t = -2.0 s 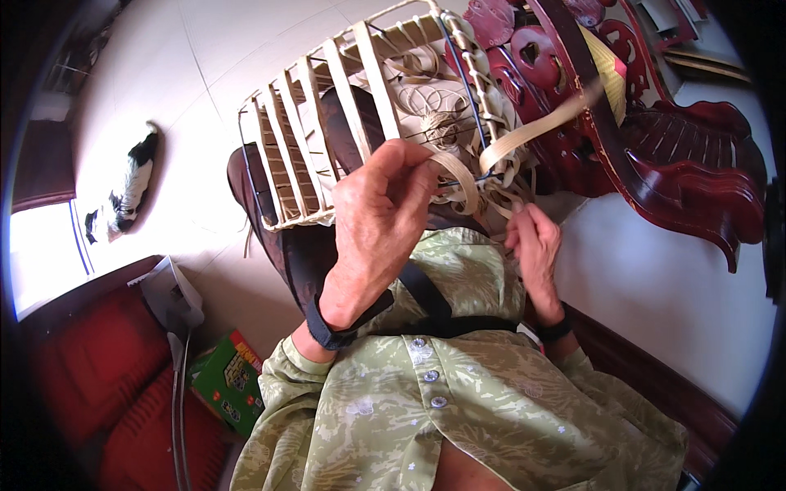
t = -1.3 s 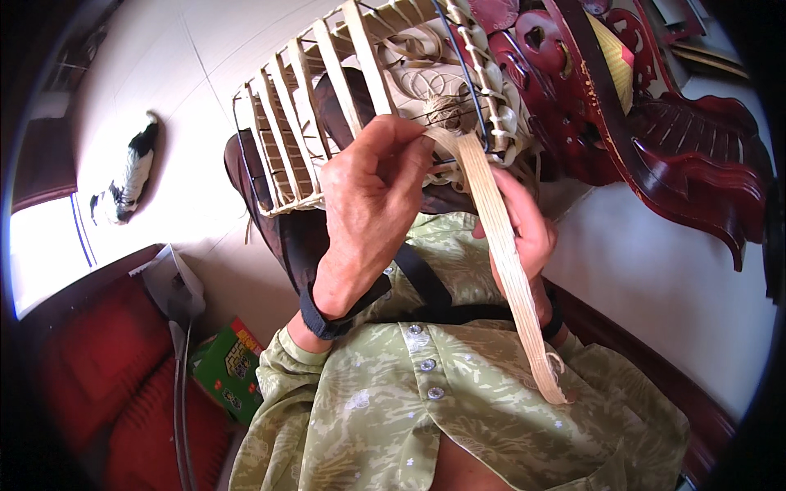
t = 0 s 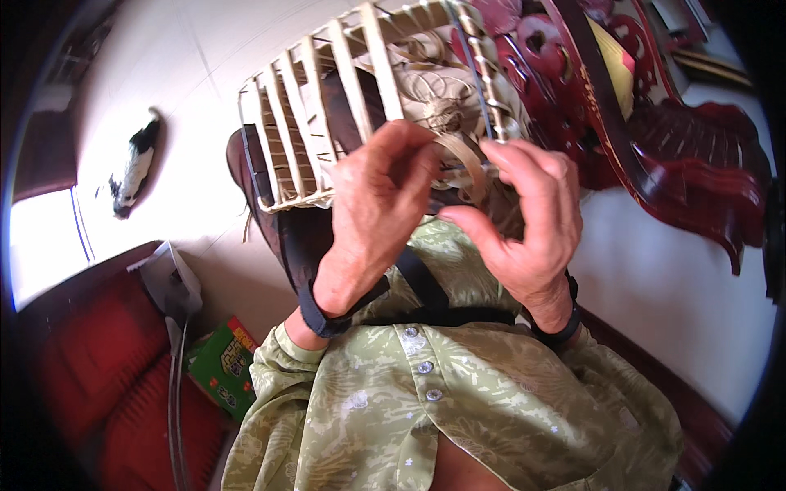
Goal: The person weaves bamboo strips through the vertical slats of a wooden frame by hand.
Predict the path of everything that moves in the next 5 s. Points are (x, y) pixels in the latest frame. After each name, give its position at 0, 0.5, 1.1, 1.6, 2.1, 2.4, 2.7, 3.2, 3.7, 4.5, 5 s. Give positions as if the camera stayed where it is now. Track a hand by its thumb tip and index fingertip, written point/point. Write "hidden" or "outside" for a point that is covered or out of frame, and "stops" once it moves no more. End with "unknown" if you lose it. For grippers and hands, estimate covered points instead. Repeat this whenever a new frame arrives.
rectangular wire basket frame with woven slats: (375, 104) (352, 114) (357, 104) (361, 104) (366, 106) (365, 107) (381, 110) (391, 111) (387, 117) (390, 111) (391, 119)
long flat beige bamboo strip: (469, 160) (463, 143) (467, 151) (461, 152) (464, 158) (457, 153) (490, 142) (493, 168) (477, 194) (479, 213) (492, 243)
left hand: (435, 151)/(432, 146) (455, 159)/(443, 145) (468, 178)/(461, 154) (474, 192)/(465, 161) (461, 196)/(463, 167) (452, 187)/(456, 174) (452, 184)/(455, 172) (444, 184)/(445, 176) (438, 193)/(449, 179) (436, 199)/(447, 184) (443, 198)/(457, 183)
right hand: (468, 194)/(493, 139) (478, 132)/(476, 119) (460, 132)/(470, 124) (469, 131)/(479, 136) (476, 142)/(481, 144) (470, 125)/(471, 124) (498, 205)/(492, 189) (454, 199)/(450, 188) (478, 204)/(462, 227) (485, 232)/(484, 237) (502, 297)/(505, 302)

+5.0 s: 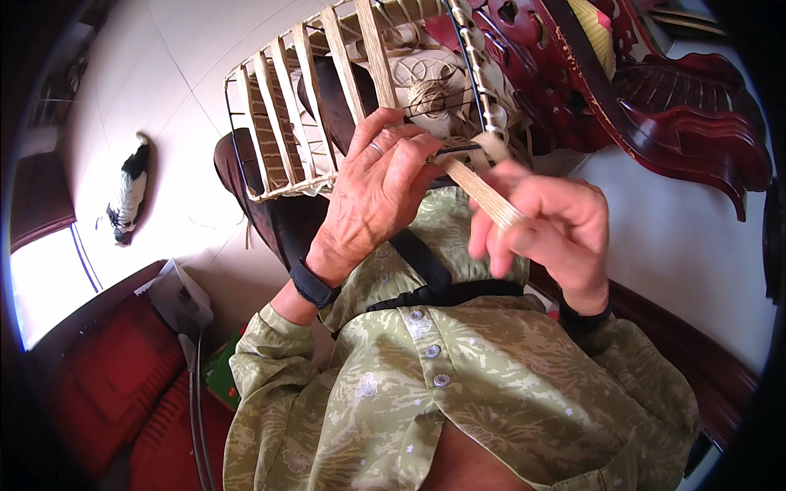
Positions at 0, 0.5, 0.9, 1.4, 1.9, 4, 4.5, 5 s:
long flat beige bamboo strip: (481, 194) (479, 191) (456, 183) (463, 186) (458, 182) (454, 181) (442, 181) (446, 187)
left hand: (428, 162)/(438, 143) (427, 145)/(436, 132) (415, 141)/(431, 130) (421, 135)/(436, 127) (411, 136)/(431, 127) (416, 136)/(436, 125) (412, 136)/(429, 125) (410, 132)/(427, 120)
right hand: (499, 241)/(505, 250) (505, 201)/(483, 215) (448, 181)/(462, 160) (485, 207)/(483, 211) (446, 153)/(430, 141) outside (452, 182)/(464, 165) (463, 180)/(471, 183)

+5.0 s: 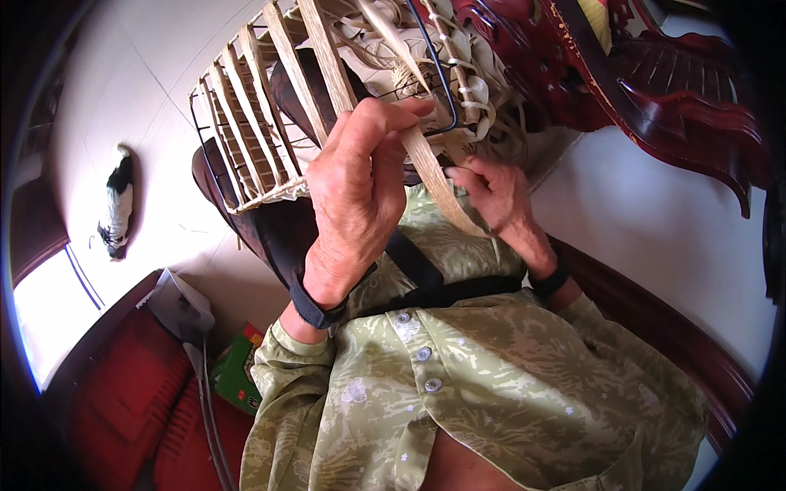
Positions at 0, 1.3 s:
long flat beige bamboo strip: (436, 182) (411, 154)
right hand: (455, 169)/(464, 170) (465, 161)/(463, 151)

